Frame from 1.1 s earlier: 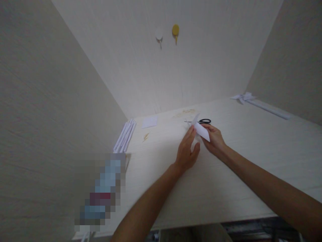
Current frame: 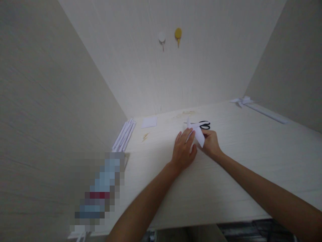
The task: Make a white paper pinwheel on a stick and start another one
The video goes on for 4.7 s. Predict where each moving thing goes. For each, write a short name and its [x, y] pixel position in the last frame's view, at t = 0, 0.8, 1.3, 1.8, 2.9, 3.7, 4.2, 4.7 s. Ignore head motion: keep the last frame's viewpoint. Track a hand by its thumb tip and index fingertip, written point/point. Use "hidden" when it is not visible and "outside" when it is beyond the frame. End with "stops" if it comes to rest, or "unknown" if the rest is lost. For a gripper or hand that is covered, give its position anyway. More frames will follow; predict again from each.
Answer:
white paper pinwheel head: [196, 132] [196, 134] [195, 134] [195, 134] [191, 136] stops
left hand: [195, 145]/[196, 132] [193, 145]/[197, 132] [194, 146]/[197, 133] [194, 146]/[197, 133] [186, 139]/[180, 127] [187, 137]/[189, 134] [191, 140]/[190, 134] [188, 139]/[190, 134]

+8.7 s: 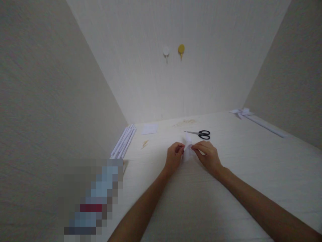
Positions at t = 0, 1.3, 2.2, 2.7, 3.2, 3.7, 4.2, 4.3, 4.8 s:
white paper pinwheel head: [188, 146] [185, 146] [186, 150] [187, 150] [187, 151] [186, 153] [185, 151] [184, 147] [179, 144]
left hand: [184, 148]/[186, 149] [185, 148]/[188, 149] [188, 152]/[192, 153] [187, 154]/[189, 157] [188, 154]/[189, 157] [187, 155]/[189, 158] [186, 152]/[188, 154] [187, 149]/[188, 151] [183, 147]/[183, 147]
right hand: [194, 148]/[191, 150] [192, 147]/[190, 147] [192, 150]/[190, 150] [192, 148]/[191, 150] [192, 150]/[191, 153] [190, 151]/[190, 154] [191, 149]/[189, 149] [194, 144]/[192, 142] [199, 139]/[198, 140]

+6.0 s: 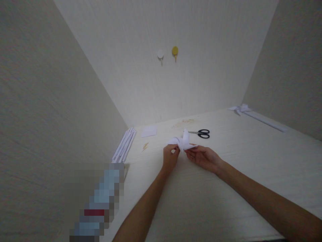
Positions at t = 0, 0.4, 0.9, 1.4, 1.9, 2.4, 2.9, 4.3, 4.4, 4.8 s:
white paper pinwheel head: [183, 143] [184, 143] [184, 144] [184, 144] [187, 146] [186, 146] [184, 145] [189, 148] stops
left hand: [179, 148]/[183, 150] [179, 148]/[183, 150] [180, 149]/[184, 152] [181, 148]/[186, 150] [186, 150]/[186, 152] [189, 149]/[189, 152] [184, 147]/[187, 150] [187, 151]/[188, 152] stops
right hand: [192, 151]/[190, 144] [193, 152]/[189, 144] [193, 152]/[190, 144] [187, 153]/[186, 147] [186, 155]/[184, 152] [186, 154]/[183, 152] [187, 151]/[187, 149] [193, 150]/[189, 150] stops

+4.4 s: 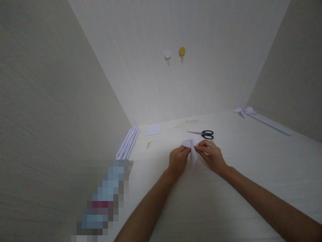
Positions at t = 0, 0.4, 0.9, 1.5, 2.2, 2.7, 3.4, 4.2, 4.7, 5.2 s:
white paper pinwheel head: [192, 148] [192, 147] [192, 145] [191, 145] [191, 147] [181, 143] [187, 146] [192, 148] stops
left hand: [190, 151]/[191, 152] [190, 151]/[191, 153] [187, 149]/[188, 146] [188, 148]/[189, 151] [189, 150]/[191, 152] [178, 148]/[182, 151] [185, 150]/[188, 156] [189, 151]/[191, 155] [177, 145]/[179, 139] [125, 139]/[126, 139]

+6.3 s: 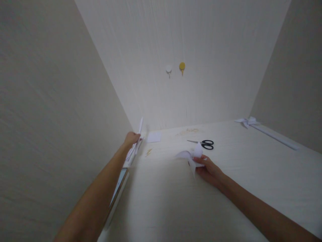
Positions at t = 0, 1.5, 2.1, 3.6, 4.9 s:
white paper pinwheel head: [193, 157] [201, 152] [199, 153] [195, 155] [193, 155]
rolled white paper stick: [139, 136] [186, 188] [189, 199] [188, 201] [188, 202]
left hand: [141, 137]/[141, 138] [185, 157]/[187, 160] [190, 165]/[194, 158] [192, 167]/[195, 162] [192, 168]/[195, 165]
right hand: [193, 159]/[191, 156] [201, 153]/[203, 149] [199, 154]/[199, 152] [195, 158]/[193, 154] [194, 156]/[192, 153]

